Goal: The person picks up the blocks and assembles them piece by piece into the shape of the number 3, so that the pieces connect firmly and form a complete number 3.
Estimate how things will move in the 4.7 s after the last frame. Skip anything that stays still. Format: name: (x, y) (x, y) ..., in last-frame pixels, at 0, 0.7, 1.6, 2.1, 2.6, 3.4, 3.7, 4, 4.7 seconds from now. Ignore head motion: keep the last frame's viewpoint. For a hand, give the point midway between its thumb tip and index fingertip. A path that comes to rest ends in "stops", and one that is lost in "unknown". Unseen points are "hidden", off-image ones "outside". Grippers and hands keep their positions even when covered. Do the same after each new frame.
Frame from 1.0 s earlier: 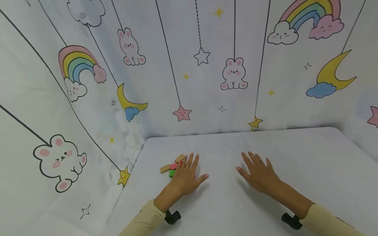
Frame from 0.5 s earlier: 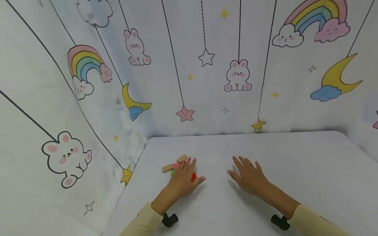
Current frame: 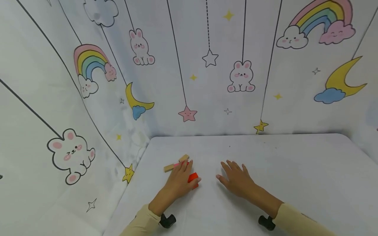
orange block: (196, 186) (196, 186) (196, 186) (194, 184) (193, 184) (193, 184) (194, 184) (197, 182) (209, 178)
left hand: (197, 171) (192, 172) (192, 175) (194, 177) stops
right hand: (221, 171) (207, 178) (198, 185) (195, 186) (195, 186) (194, 185) (195, 185) (200, 184) (213, 181)

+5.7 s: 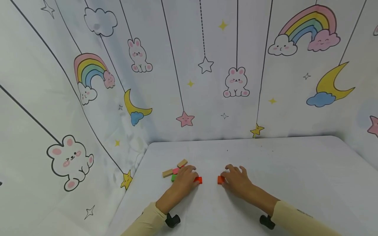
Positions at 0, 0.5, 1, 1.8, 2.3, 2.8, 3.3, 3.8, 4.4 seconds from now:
red-orange block: (198, 180) (201, 180) (205, 180) (209, 180) stops
left hand: (199, 181) (202, 181) (206, 181) (210, 181) stops
right hand: (224, 182) (225, 183) (224, 183) (222, 183) (221, 183) (219, 183) (219, 183) (219, 183) (216, 180)

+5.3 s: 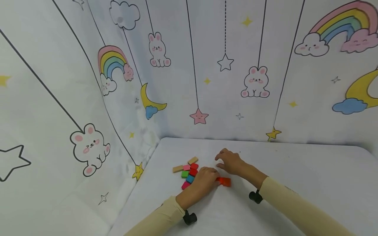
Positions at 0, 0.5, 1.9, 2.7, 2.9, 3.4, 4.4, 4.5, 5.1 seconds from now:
red block: (194, 167) (194, 167) (194, 166) (197, 165) (200, 165) (208, 164) (222, 166) (224, 166) (229, 170)
right hand: (218, 164) (204, 164) (194, 166) (199, 166) (201, 165) (209, 165) (224, 168) (226, 169) (231, 172)

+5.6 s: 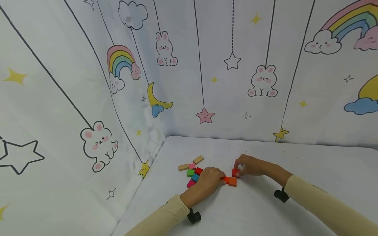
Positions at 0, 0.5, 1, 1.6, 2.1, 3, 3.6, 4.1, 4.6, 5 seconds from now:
right hand: (237, 175) (238, 176) (238, 177) (238, 178) (238, 177) (220, 165) (207, 165) (203, 165) (200, 166) (200, 169)

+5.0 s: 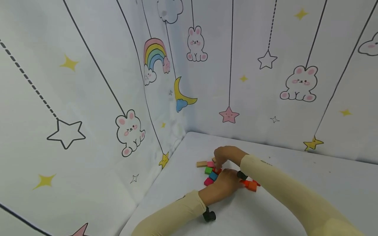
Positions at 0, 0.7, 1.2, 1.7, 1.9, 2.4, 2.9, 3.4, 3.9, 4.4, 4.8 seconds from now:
red block: (217, 171) (216, 170) (219, 169) (228, 165) (231, 164) (237, 162) (247, 162) (254, 165) (259, 169) stops
right hand: (220, 168) (221, 170) (225, 168) (234, 167) (237, 167) (240, 164) (248, 165) (257, 167) (261, 170) (261, 173) (261, 174)

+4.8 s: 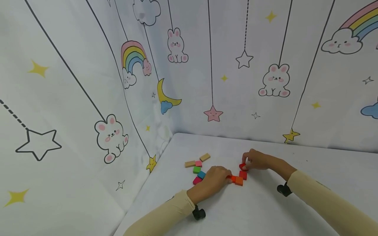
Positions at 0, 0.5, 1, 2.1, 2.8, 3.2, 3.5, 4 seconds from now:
plain wooden block: (205, 157) (205, 157) (205, 157) (205, 157) (205, 157) (205, 157) (206, 157) (215, 156)
right hand: (245, 169) (246, 169) (245, 169) (223, 157) (209, 155) (208, 156) (210, 157) (220, 157)

